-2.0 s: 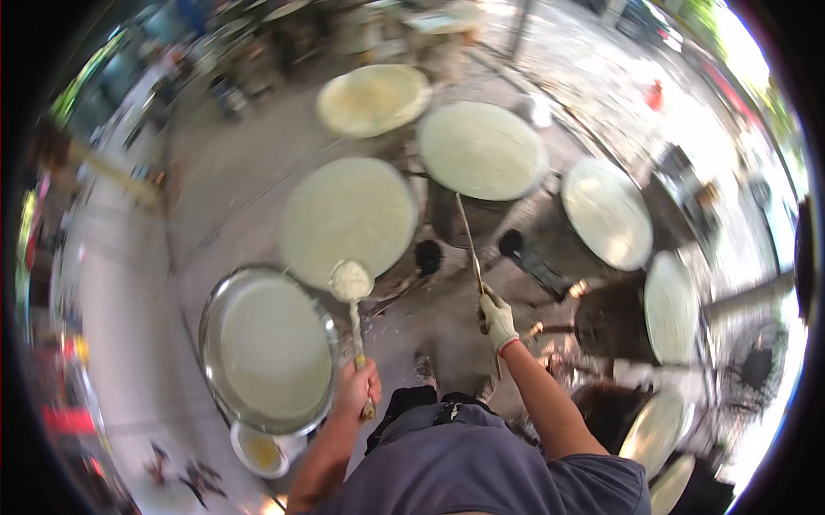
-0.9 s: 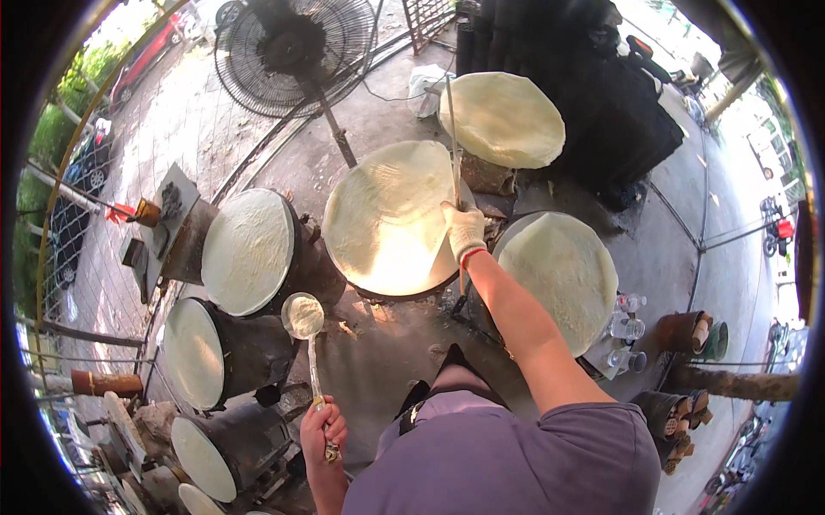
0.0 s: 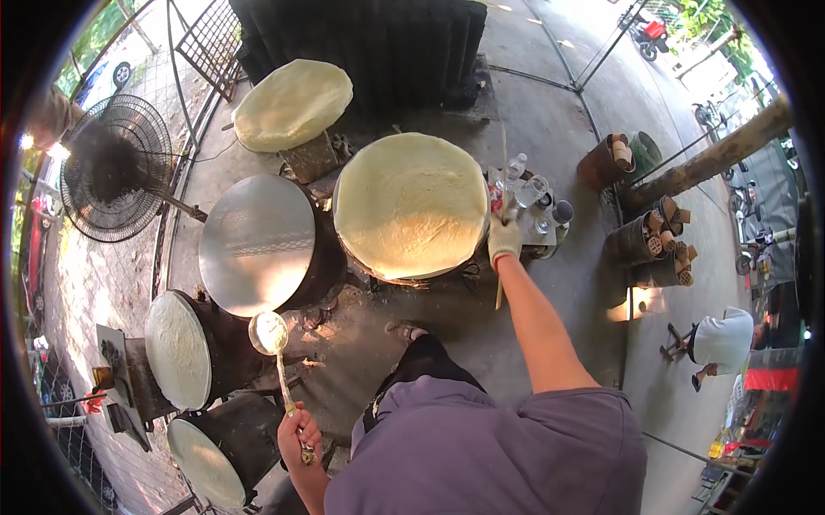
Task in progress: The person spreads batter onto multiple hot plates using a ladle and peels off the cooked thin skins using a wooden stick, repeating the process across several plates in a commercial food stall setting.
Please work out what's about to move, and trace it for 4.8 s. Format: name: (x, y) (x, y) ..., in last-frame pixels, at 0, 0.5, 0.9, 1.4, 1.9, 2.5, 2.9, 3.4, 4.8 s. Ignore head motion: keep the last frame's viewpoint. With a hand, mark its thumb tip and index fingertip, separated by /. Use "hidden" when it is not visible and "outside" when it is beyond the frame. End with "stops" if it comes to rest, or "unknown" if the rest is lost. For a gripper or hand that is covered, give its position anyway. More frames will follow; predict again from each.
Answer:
long-handled metal ladle: (276, 353) (272, 371) (269, 388) (248, 376) (244, 382) outside (531, 504) outside (415, 374)
flat wooden spreading stick: (500, 238) (482, 190) (359, 40) (306, 108) (285, 142) (314, 435) outside (496, 514) (462, 324)
thin round crepe skin: (411, 206) (408, 205) (360, 149) (294, 57) (291, 106) stops
left hand: (295, 410)/(299, 404) (298, 425)/(301, 418) (305, 434)/(305, 428) (290, 410)/(291, 402) (289, 412)/(287, 403) outside (535, 480)/(538, 477) (525, 508)/(534, 505) (458, 405)/(461, 417)
right hand: (489, 216)/(496, 222) (465, 198)/(469, 199) (367, 98)/(371, 98) (273, 34)/(274, 31) (305, 127)/(305, 127) (328, 416)/(326, 420) outside outside/(498, 511) (508, 309)/(488, 305)

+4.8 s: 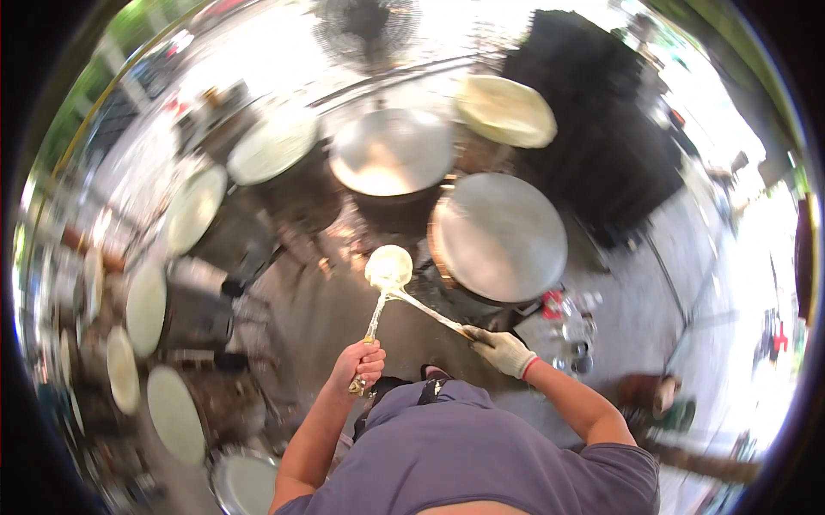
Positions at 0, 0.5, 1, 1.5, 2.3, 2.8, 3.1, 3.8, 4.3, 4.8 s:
long-handled metal ladle: (384, 291) (538, 214) (532, 224) (511, 190) (465, 192) (437, 172) (421, 171) (430, 261) (439, 260) (414, 244)
flat wooden spreading stick: (441, 318) (542, 285) (526, 288) (527, 276) (501, 242) (531, 251) (517, 251) (491, 247) (537, 272) (450, 294)
left hand: (376, 343)/(367, 351) (493, 270)/(490, 265) (484, 239)/(488, 232) (463, 205)/(468, 199) (398, 197)/(419, 190) (398, 223)/(402, 216) (406, 236)/(407, 231) (390, 321)/(391, 308) (396, 322)/(398, 307) (372, 290)/(377, 276)
right hand: (476, 346)/(469, 329) (533, 319)/(538, 311) (514, 294)/(518, 293) (513, 275)/(517, 275) (508, 260)/(508, 257) (527, 255)/(526, 253) (522, 255)/(517, 255) (515, 260)/(510, 263) (529, 280)/(525, 280) (447, 304)/(444, 302)

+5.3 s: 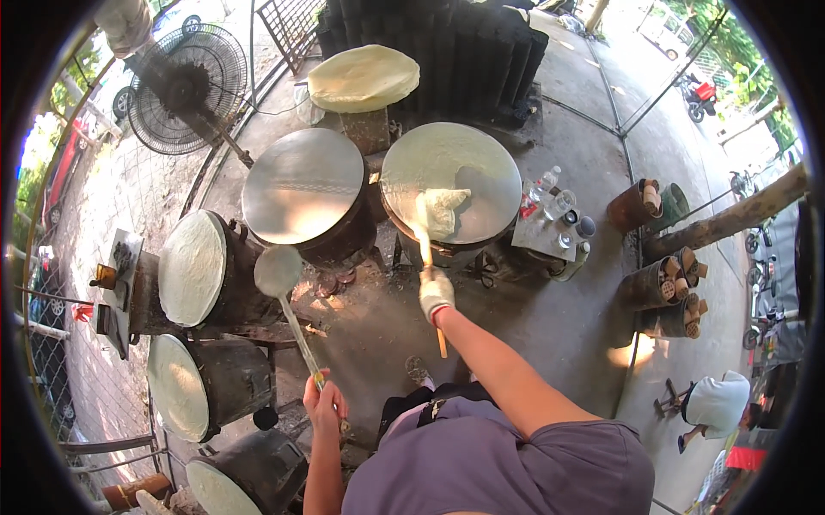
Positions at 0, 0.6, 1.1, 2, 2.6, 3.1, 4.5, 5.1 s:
long-handled metal ladle: (286, 303) (330, 308) (431, 261) (431, 258) (461, 248) (442, 218) (306, 138) (282, 156)
flat wooden spreading stick: (428, 264) (450, 269) (506, 217) (510, 230) (504, 203) (513, 225) (378, 182) (347, 195)
left hand: (327, 385)/(326, 373) (372, 386)/(369, 375) (468, 347)/(467, 336) (441, 333)/(443, 323) (465, 319)/(470, 312) (468, 275)/(463, 275) (309, 192)/(309, 189) (266, 203)/(266, 189)
right hand: (420, 272)/(419, 274) (465, 286)/(461, 286) (516, 235)/(514, 239) (509, 231)/(504, 226) (506, 213)/(501, 212) (527, 232)/(518, 236) (378, 200)/(378, 199) (337, 196)/(345, 195)

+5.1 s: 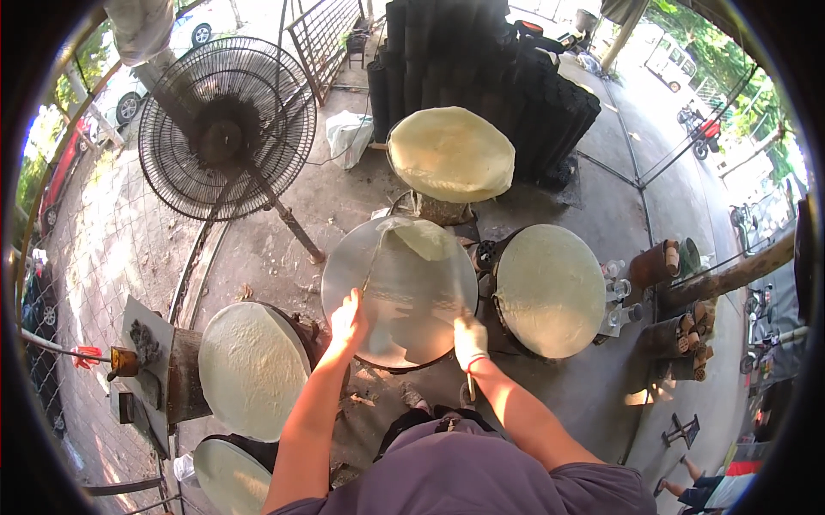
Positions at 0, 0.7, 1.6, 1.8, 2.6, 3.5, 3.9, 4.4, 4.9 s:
long-handled metal ladle: (376, 251) (347, 268) (293, 307) (288, 329) (384, 377) (363, 393) (281, 466) (314, 485) (381, 451)
flat wooden spreading stick: (463, 309) (419, 290) (447, 264) (400, 299) (412, 320) (451, 359) (407, 393) (430, 377) (476, 344)
left hand: (359, 309)/(356, 291) (311, 329)/(316, 309) (328, 390)/(316, 378) (341, 400)/(331, 392) (423, 445)/(409, 436) (396, 464)/(381, 453) outside/(340, 504) outside (431, 498)/(431, 490)
right hand: (454, 311)/(457, 306) (430, 298)/(429, 297) (435, 279)/(429, 276) (426, 298)/(419, 299) (438, 303)/(439, 307) (463, 379)/(466, 384) (405, 405)/(407, 405) (430, 388)/(432, 393) (481, 360)/(485, 367)

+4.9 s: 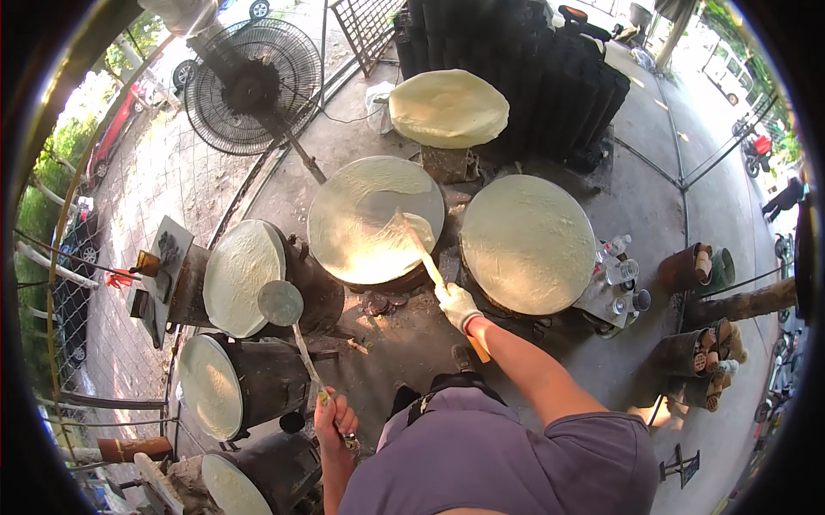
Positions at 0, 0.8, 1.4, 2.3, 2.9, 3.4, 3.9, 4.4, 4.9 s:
long-handled metal ladle: (295, 330) (305, 289) (307, 288) (338, 289) (335, 252) (295, 335) (212, 437) (204, 480) (199, 462)
flat wooden spreading stick: (436, 277) (436, 208) (435, 248) (413, 229) (428, 247) (413, 256) (215, 328) (181, 346) (195, 314)
left hand: (328, 399)/(332, 392) (326, 367)/(334, 360) (316, 361)/(325, 355) (357, 334)/(357, 341) (355, 315)/(357, 315) (320, 379)/(322, 375) (241, 456)/(240, 453) (227, 493)/(226, 488) (220, 480)/(219, 475)
right hand: (438, 294)/(443, 305) (437, 227)/(444, 223) (435, 251)/(436, 244) (422, 236)/(422, 238) (433, 270)/(432, 273) (407, 248)/(410, 256) (231, 338)/(239, 334) (194, 359)/(201, 354) (207, 330)/(213, 329)

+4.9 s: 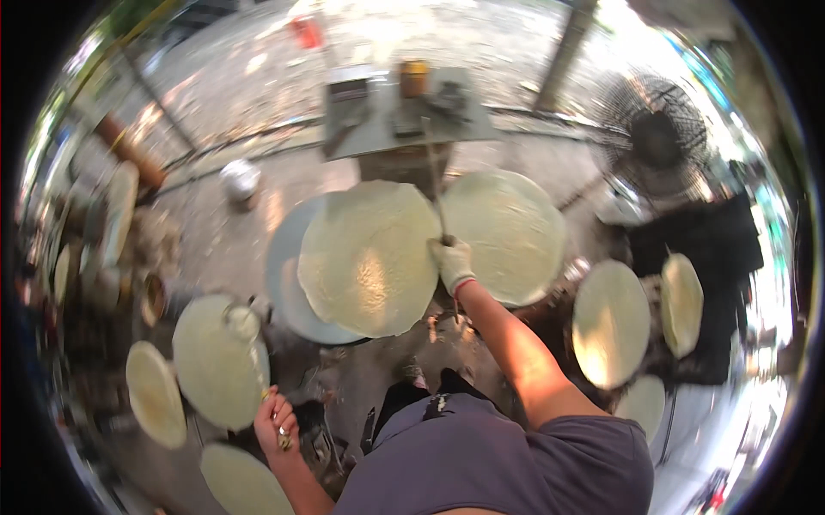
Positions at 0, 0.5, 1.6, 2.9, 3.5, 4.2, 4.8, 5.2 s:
long-handled metal ladle: (253, 345) (327, 281) (453, 311) outside outside hidden outside (553, 329)
flat wooden spreading stick: (440, 206) (560, 244) (722, 280) (451, 394) outside outside (376, 473) (517, 352)
thin round crepe skin: (370, 259) (495, 236) (672, 307) hidden hidden hidden (693, 322) (693, 322)
left hand: (269, 394)/(274, 388) (317, 337)/(328, 332) (441, 356)/(449, 353) outside outside outside outside (524, 394)/(527, 396)
right hand: (436, 238)/(436, 241) (555, 259)/(560, 263) (708, 294)/(704, 291) (497, 396)/(482, 388) outside outside (418, 472)/(403, 464) (549, 375)/(540, 358)

